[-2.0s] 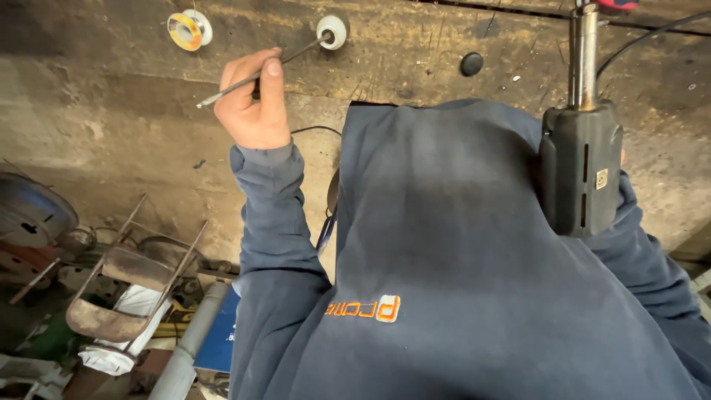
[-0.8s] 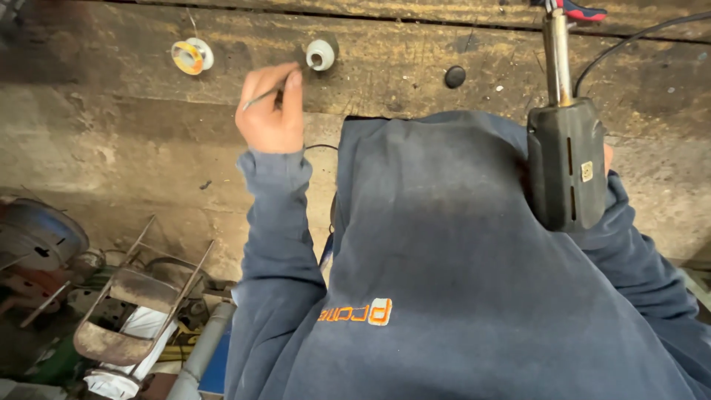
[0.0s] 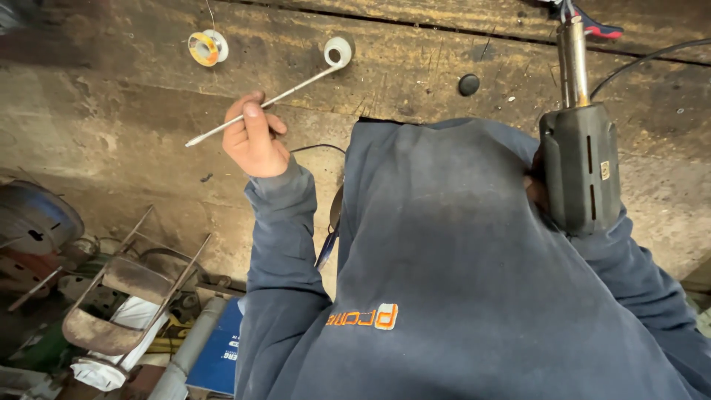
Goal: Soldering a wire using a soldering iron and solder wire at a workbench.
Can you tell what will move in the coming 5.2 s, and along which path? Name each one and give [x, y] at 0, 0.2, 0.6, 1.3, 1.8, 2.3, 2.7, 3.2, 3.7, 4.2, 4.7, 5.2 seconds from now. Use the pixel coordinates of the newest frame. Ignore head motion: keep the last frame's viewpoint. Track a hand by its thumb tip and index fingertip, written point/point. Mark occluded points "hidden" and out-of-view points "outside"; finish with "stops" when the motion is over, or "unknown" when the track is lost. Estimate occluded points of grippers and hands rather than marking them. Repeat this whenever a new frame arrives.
thin metal rod: [264, 106] [287, 113] [334, 114] [362, 100] [361, 101] [363, 101] [363, 99] [361, 99] [355, 104] [357, 104] [358, 103] [301, 121]
black soldering gun: [579, 151] [571, 150] [563, 140] [594, 115] [604, 112] [605, 113] [610, 105] [606, 106] [601, 108] [595, 109] [590, 109] [558, 115]
left hand: [251, 108]/[257, 97] [273, 118]/[278, 108] [326, 122]/[324, 114] [352, 111]/[351, 104] [352, 112]/[351, 105] [355, 111]/[353, 105] [356, 105]/[354, 99] [354, 105]/[353, 99] [346, 115]/[341, 106] [352, 114]/[347, 107] [353, 114]/[347, 107] [301, 124]/[292, 117]
right hand: [525, 179]/[534, 161] [523, 180]/[530, 164] [521, 176]/[527, 155] [591, 161]/[592, 142] [609, 176]/[608, 158] [606, 186]/[604, 170] [605, 197]/[602, 181] [607, 203]/[604, 189] [605, 203]/[600, 189] [606, 201]/[600, 188] [610, 196]/[602, 182] [526, 143]/[511, 122]

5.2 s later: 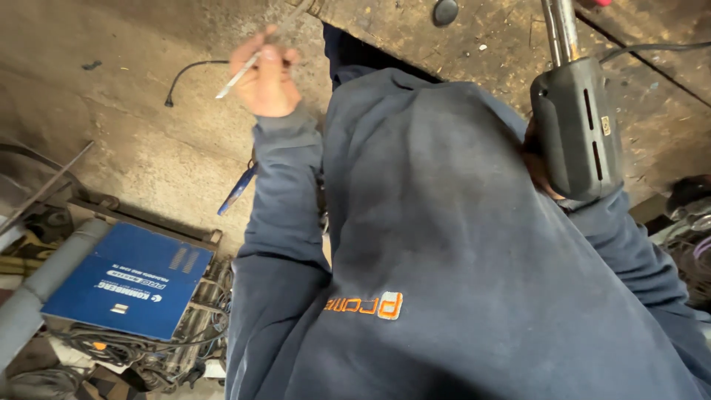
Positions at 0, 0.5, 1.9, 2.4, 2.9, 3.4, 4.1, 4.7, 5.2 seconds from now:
thin metal rod: [267, 47] [172, 10] [513, 3] [463, 3] [437, 10] outside [392, 44] [382, 47] [381, 44]
black soldering gun: [575, 112] [579, 126] [593, 142] [605, 139] [622, 128] [651, 146] [608, 143] [592, 137] [607, 136]
left hand: [267, 52]/[256, 39] [152, 19]/outside outside [462, 3]/outside [433, 9]/outside [400, 1]/outside [367, 45]/[365, 36] [356, 56]/[357, 49] [355, 51]/[354, 44]
right hand: [529, 134]/[529, 109] [541, 138]/[551, 111] [600, 198]/[619, 184] [597, 196]/[618, 180] [609, 183]/[631, 164] [592, 154]/[621, 127] [557, 165]/[582, 142] [544, 165]/[562, 141] [553, 159]/[579, 132]

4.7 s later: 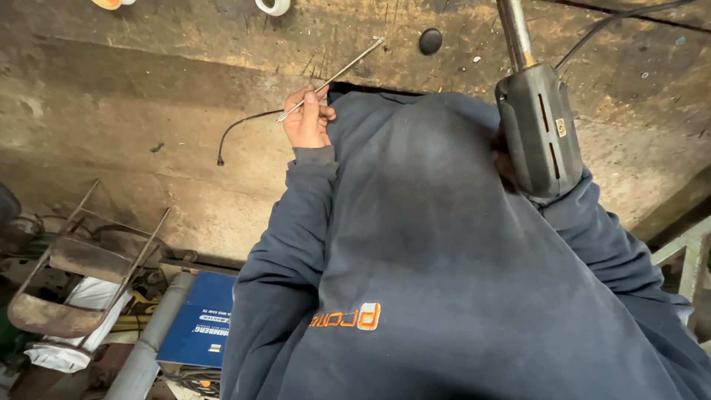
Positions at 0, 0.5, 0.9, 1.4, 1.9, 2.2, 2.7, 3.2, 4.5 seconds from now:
thin metal rod: [331, 80] [329, 78] [331, 77] [329, 83] [246, 76] [163, 61] [185, 41] [190, 27] [227, 26]
black soldering gun: [537, 117] [540, 116] [543, 115] [540, 120] [542, 114] [551, 122] [556, 135] [552, 134] [540, 120]
left hand: [309, 95]/[311, 87] [305, 92]/[306, 85] [306, 91]/[308, 83] [305, 96]/[307, 89] [222, 102]/[220, 90] [156, 89]/[146, 74] [178, 53]/[171, 39] [190, 32]/[181, 16] [191, 31]/[191, 20]
right hand: [499, 155]/[505, 128] [497, 149]/[507, 119] [498, 152]/[511, 119] [499, 155]/[510, 122] [496, 153]/[506, 117] [506, 172]/[508, 125] [509, 196]/[509, 153] [502, 194]/[505, 151] [496, 184]/[495, 149]

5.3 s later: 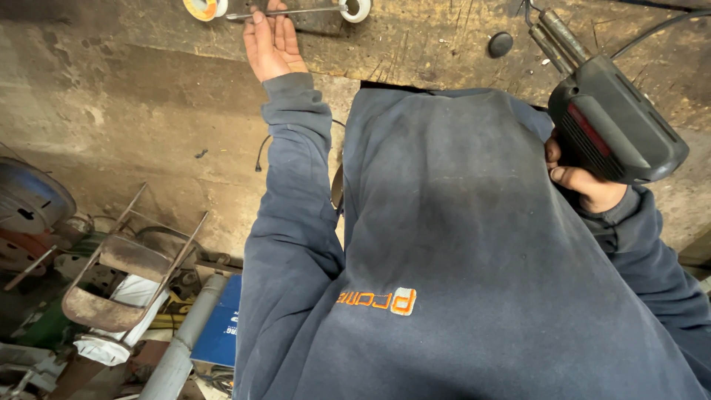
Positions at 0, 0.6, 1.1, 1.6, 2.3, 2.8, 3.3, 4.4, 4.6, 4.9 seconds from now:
black soldering gun: [609, 108] [606, 105] [601, 111] [603, 110] [602, 109] [598, 110] [601, 126] [638, 120] [632, 127] [607, 121]
solder wire spool with orange label: [204, 6] [204, 6] [204, 6] [204, 6] [204, 6] outside [319, 79] [502, 122] [479, 101] [460, 115]
left hand: [255, 19]/[255, 10] [254, 16]/[261, 7] [269, 27]/[280, 26] [333, 44]/[335, 43] [293, 47]/[295, 44] [205, 2]/outside [325, 99]/[311, 69] [502, 141]/[491, 101] [472, 96]/[465, 84] [445, 96]/[461, 106]
right hand: [557, 175]/[555, 137] [555, 174]/[553, 133] [551, 173]/[550, 148] [549, 174]/[549, 149] [547, 174]/[547, 149] [544, 174]/[547, 143] [538, 182]/[544, 152] [543, 163]/[554, 129] [542, 168]/[555, 130] [528, 166]/[535, 130]

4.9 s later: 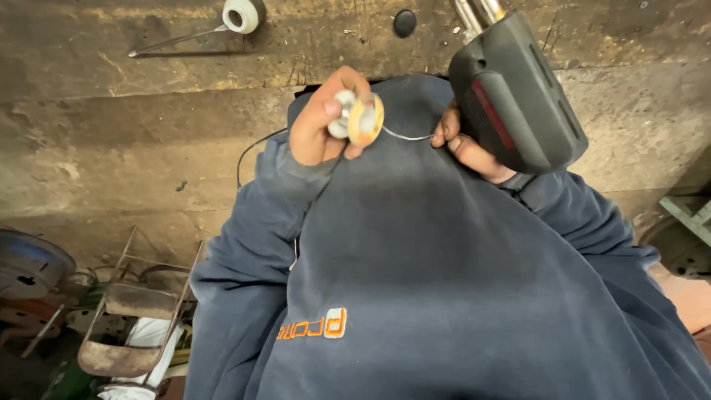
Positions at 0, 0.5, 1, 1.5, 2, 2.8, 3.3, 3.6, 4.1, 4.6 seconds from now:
black soldering gun: [513, 82] [531, 84] [542, 100] [521, 99] [504, 91] [489, 75] [492, 76] [583, 93] [551, 83] [504, 86]
solder wire spool with orange label: [355, 117] [299, 112] [250, 71] [243, 77] stops
left hand: [334, 102]/[361, 105] [308, 117]/[301, 94] [273, 81]/[244, 51] [320, 80]/[308, 55] [335, 53]/[326, 45] [338, 57]/[324, 66] [340, 57]/[327, 66] [338, 54]/[325, 59] [337, 56]/[325, 62] [339, 60]/[326, 66]
right hand: [453, 143]/[448, 107] [461, 142]/[462, 102] [490, 159]/[494, 110] [486, 159]/[486, 101] [491, 161]/[474, 126] [493, 142]/[467, 117] [496, 145]/[468, 118] [535, 171]/[513, 131] [512, 161]/[496, 118] [492, 159]/[474, 126]

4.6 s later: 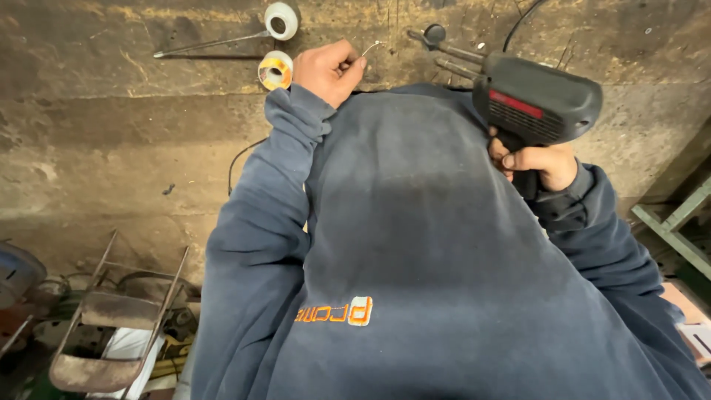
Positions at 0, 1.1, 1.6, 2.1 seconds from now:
black soldering gun: [528, 94] [508, 90] stops

